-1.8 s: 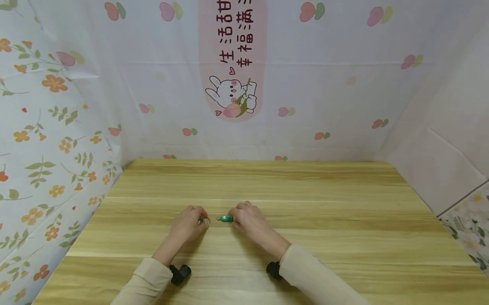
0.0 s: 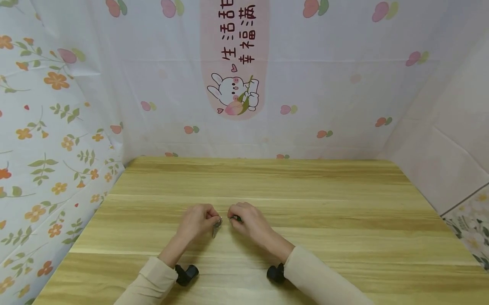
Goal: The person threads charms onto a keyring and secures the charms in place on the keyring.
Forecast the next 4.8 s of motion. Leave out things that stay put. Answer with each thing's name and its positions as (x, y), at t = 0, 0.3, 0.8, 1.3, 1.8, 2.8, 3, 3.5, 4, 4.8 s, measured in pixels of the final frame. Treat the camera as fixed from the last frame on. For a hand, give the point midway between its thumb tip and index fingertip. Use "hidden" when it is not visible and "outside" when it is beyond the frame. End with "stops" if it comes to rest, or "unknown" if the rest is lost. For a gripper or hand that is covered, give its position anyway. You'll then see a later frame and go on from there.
silver key on a keyring: (216, 226) (227, 224) (234, 220) (234, 221) (235, 220) stops
small green bottle-shaped charm: (237, 219) (244, 219) (248, 216) (248, 216) (250, 216) stops
left hand: (220, 220) (228, 220) (234, 220) (235, 220) (235, 220) (236, 219) (236, 218) (238, 217) stops
right hand: (232, 221) (237, 221) (241, 215) (241, 216) (242, 216) (244, 215) stops

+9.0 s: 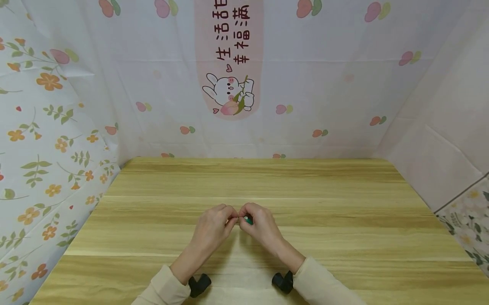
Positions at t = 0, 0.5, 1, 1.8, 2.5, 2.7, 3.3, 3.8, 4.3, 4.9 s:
silver key on a keyring: (237, 223) (238, 220) (239, 220) (238, 218) (235, 220) (237, 219) (237, 220) (238, 220) (238, 219) (248, 228)
small green bottle-shaped charm: (248, 219) (251, 217) (250, 217) (252, 212) (252, 213) (253, 213) (252, 216) (253, 217) (254, 216) (262, 218)

